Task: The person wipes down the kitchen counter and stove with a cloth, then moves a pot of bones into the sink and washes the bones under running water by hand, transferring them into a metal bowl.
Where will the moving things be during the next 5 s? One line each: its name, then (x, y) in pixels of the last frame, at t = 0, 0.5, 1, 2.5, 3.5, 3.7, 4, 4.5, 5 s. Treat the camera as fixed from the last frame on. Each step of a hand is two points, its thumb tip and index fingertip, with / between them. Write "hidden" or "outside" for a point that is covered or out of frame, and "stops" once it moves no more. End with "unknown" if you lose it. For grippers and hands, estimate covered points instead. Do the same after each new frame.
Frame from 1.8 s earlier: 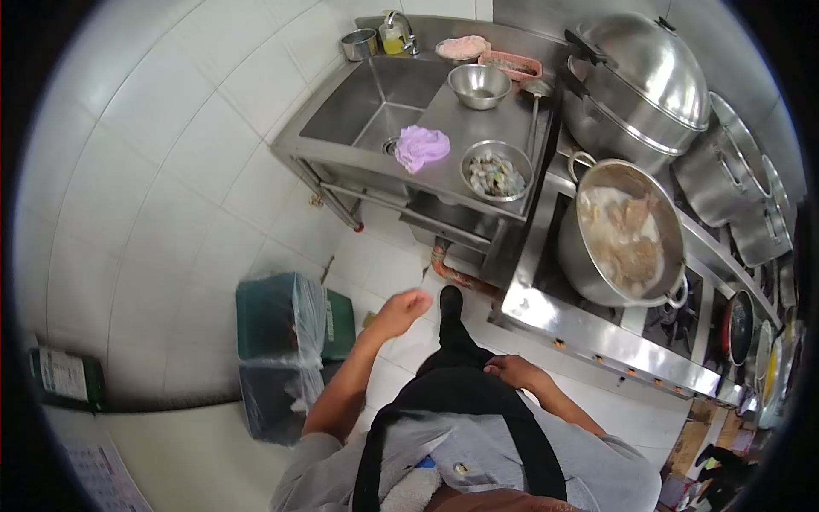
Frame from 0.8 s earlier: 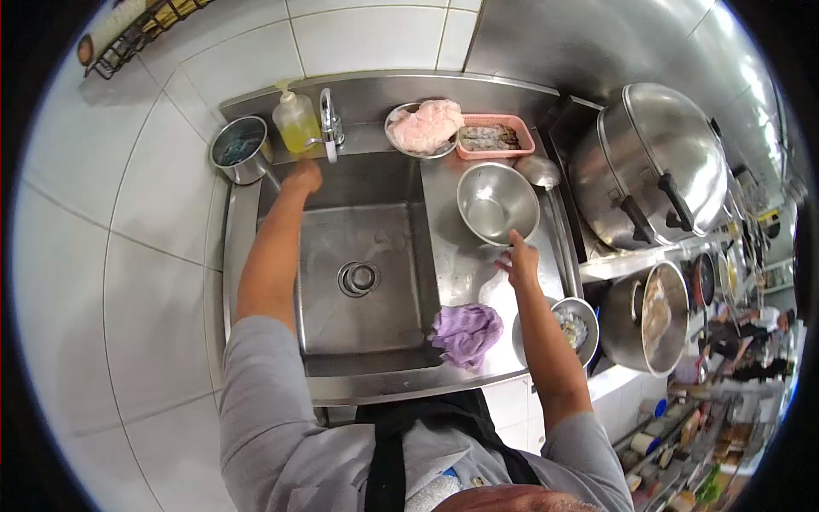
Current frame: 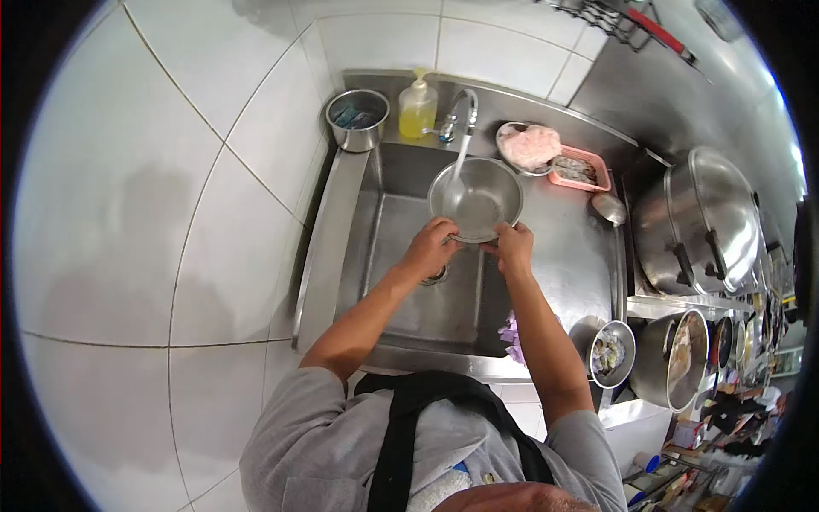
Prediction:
empty steel mixing bowl: (475, 200) (455, 205) outside hidden hidden hidden hidden hidden hidden
pinkish-purple cloth: (511, 337) (511, 337) (533, 326) (459, 208) (586, 312) (545, 222) (542, 342) (329, 315) (449, 217)
steel bowl of peeled shrimp: (609, 353) (609, 353) (609, 353) (609, 354) (617, 403) (620, 407) (618, 342) (584, 238) (596, 228)
left hand: (454, 241)/(456, 232) (433, 217)/(439, 226) outside (464, 197)/(465, 189) (578, 309)/(584, 309) (548, 229)/(555, 221) (581, 351)/(594, 345) (319, 315)/(322, 304) (451, 199)/(456, 195)
right hand: (497, 223)/(498, 225) (522, 243)/(518, 254) (534, 344)/(538, 329) (619, 378)/(598, 385) (613, 427)/(605, 426) (615, 431)/(607, 431) (624, 370)/(615, 372) (587, 263)/(570, 265) (456, 233)/(481, 201)

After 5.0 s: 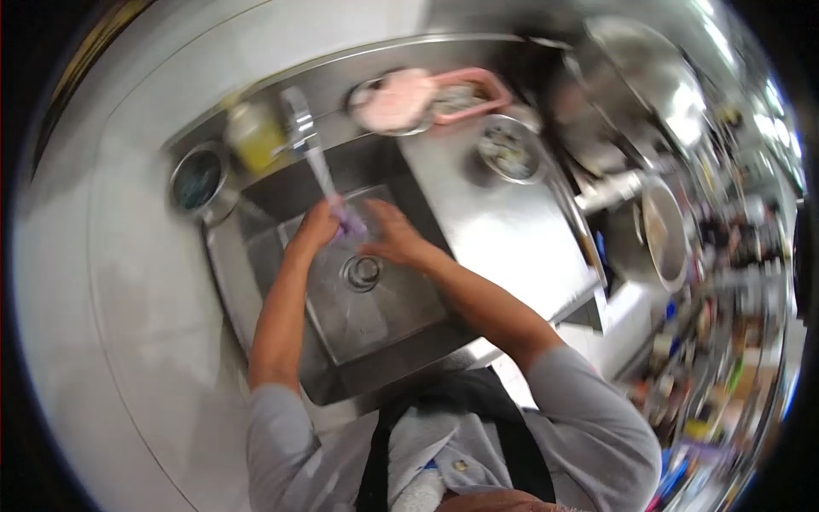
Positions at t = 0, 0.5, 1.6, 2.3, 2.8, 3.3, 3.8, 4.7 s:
pinkish-purple cloth: (348, 224) (343, 194) (349, 261) (520, 277) (553, 299) (515, 331) (598, 387) (681, 365)
left hand: (338, 211)/(341, 202) (340, 217)/(331, 194) (369, 261)/(364, 250) (382, 287)/(374, 257) (338, 269)/(328, 266) (476, 306)/(489, 285) (581, 360)/(580, 355) (699, 344)/(697, 346)
right hand: (362, 249)/(369, 200) (337, 192)/(344, 179) (363, 240)/(355, 223) (513, 275)/(522, 280) (592, 286)/(575, 294) (561, 343)/(555, 304) (630, 393)/(636, 366) (677, 370)/(673, 358)

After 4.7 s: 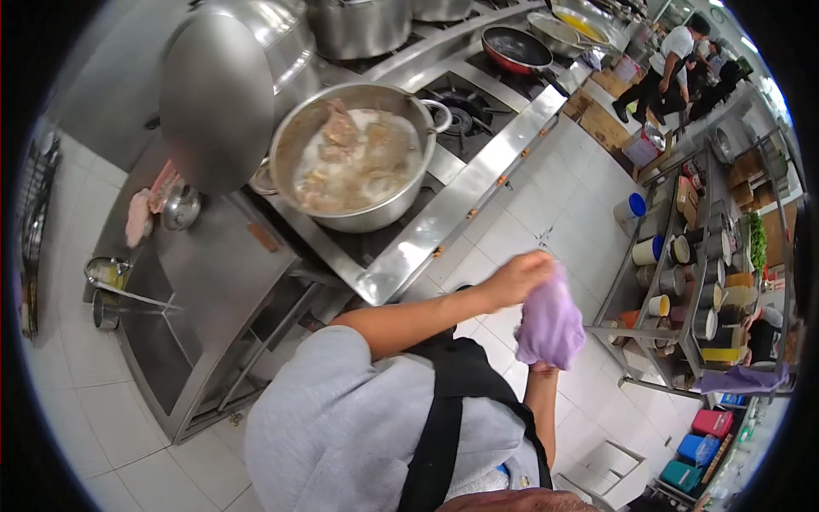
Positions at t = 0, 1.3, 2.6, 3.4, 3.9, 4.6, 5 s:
pinkish-purple cloth: (550, 320) (646, 199) (628, 196) (408, 172) (376, 157) (299, 176) (158, 264)
bluish-lavender cloth: hidden (603, 53) (538, 378) (251, 348) (223, 229) (182, 249) (98, 346)
two-handled pot of bones: (352, 156) (352, 156) (352, 156) (352, 156) (297, 203) (250, 235) (147, 348)
left hand: (552, 271)/(557, 274) (583, 162)/(579, 162) (528, 375)/(526, 373) (241, 366)/(238, 345) (214, 217)/(221, 215) (164, 250)/(169, 241) (81, 364)/(81, 353)
right hand: (566, 325)/(554, 304) (657, 200)/(648, 200) (635, 186)/(626, 190) (416, 165)/(402, 163) (373, 153)/(376, 151) (289, 175)/(303, 155) (137, 263)/(149, 231)

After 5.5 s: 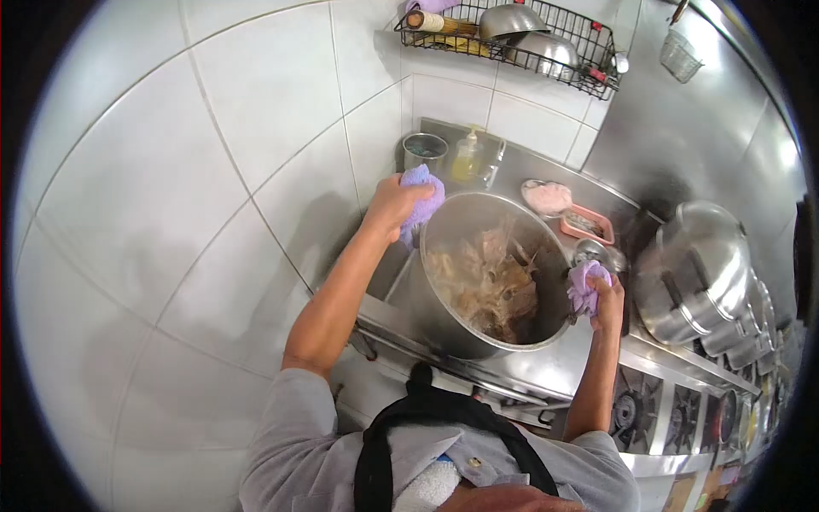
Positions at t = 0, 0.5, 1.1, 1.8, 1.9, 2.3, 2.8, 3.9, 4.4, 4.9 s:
pinkish-purple cloth: (587, 285) (529, 288) (504, 296) (568, 434) (575, 443) (586, 446) (558, 456) (458, 304) (496, 378) (595, 421)
bluish-lavender cloth: (421, 198) (422, 224) (444, 178) (551, 323) (545, 333) stops
two-handled pot of bones: (489, 274) (470, 260) stops
left hand: (430, 194)/(427, 187) (438, 212)/(431, 205) (459, 173)/(464, 164) (559, 326)/(583, 301) (578, 397)/(590, 377) (596, 430)/(600, 433) (558, 453)/(563, 442) (471, 317)/(472, 312) (505, 363)/(509, 364) (599, 402)/(606, 405)
right hand: (592, 282)/(595, 276) (523, 288)/(532, 286) (498, 301)/(512, 302) (576, 448)/(576, 433) (580, 452)/(580, 440) (592, 477)/(593, 469) (565, 457)/(553, 453) (485, 433)/(480, 436) (490, 496)/(483, 498) outside

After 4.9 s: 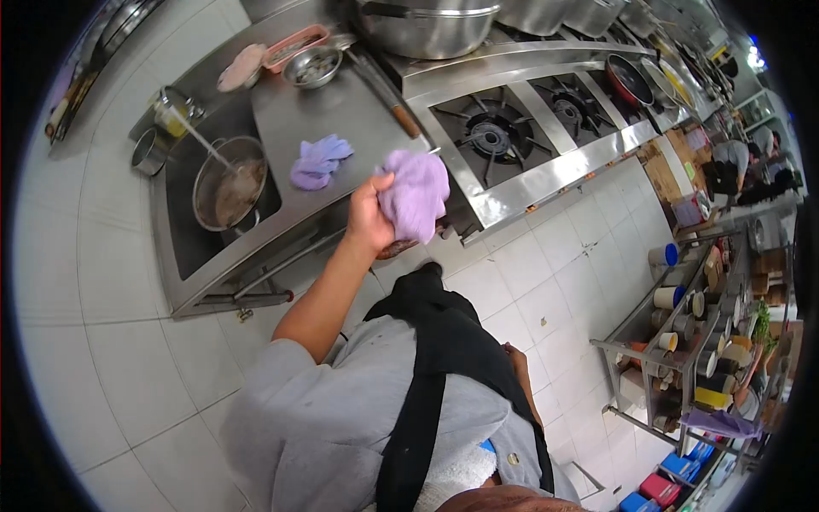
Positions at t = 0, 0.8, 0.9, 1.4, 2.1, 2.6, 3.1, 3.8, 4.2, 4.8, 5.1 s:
pinkish-purple cloth: (413, 193) (521, 73) (518, 74) (515, 77) (485, 189) (598, 144) (462, 189) (510, 77) (593, 81) (625, 133) (623, 123)
left hand: (387, 171)/(411, 165) (532, 80)/(530, 78) (523, 85)/(522, 82) (520, 81)/(519, 80) (496, 203)/(497, 195) (609, 160)/(608, 154) (485, 196)/(476, 182) (521, 73)/(520, 71) (604, 92)/(603, 93) (628, 148)/(631, 141) (621, 120)/(620, 113)
right hand: (506, 342)/(500, 345) (605, 299)/(599, 303) (613, 286)/(605, 290) (608, 313)/(602, 315) (613, 304)/(610, 311) (645, 227)/(639, 230) (626, 268)/(625, 272) (628, 255)/(624, 260) (613, 305)/(611, 312) (657, 190)/(652, 191) (659, 127)/(653, 130)

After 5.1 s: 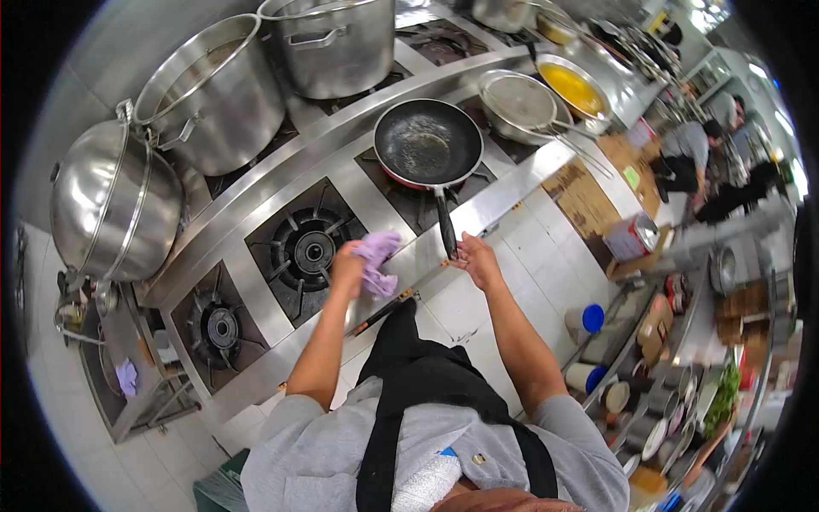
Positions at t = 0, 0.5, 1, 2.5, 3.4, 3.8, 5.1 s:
pinkish-purple cloth: (375, 261) (346, 153) (462, 124) (374, 273) stops
bluish-lavender cloth: (127, 376) (127, 376) (127, 376) (127, 376) (127, 376) (129, 378) (143, 383)
red and black frying pan: (429, 143) (445, 112) (545, 70) (426, 150) stops
left hand: (362, 264)/(367, 245) (363, 151)/(362, 141) (484, 140)/(486, 136) (384, 440)/(380, 439) (321, 509)/(320, 507) outside (79, 327)/(81, 326)
right hand: (467, 232)/(458, 238) (486, 195)/(486, 199) (569, 168)/(571, 172) (454, 352)/(460, 353) (226, 459)/(228, 454) (125, 391)/(118, 385) (136, 360)/(135, 353)

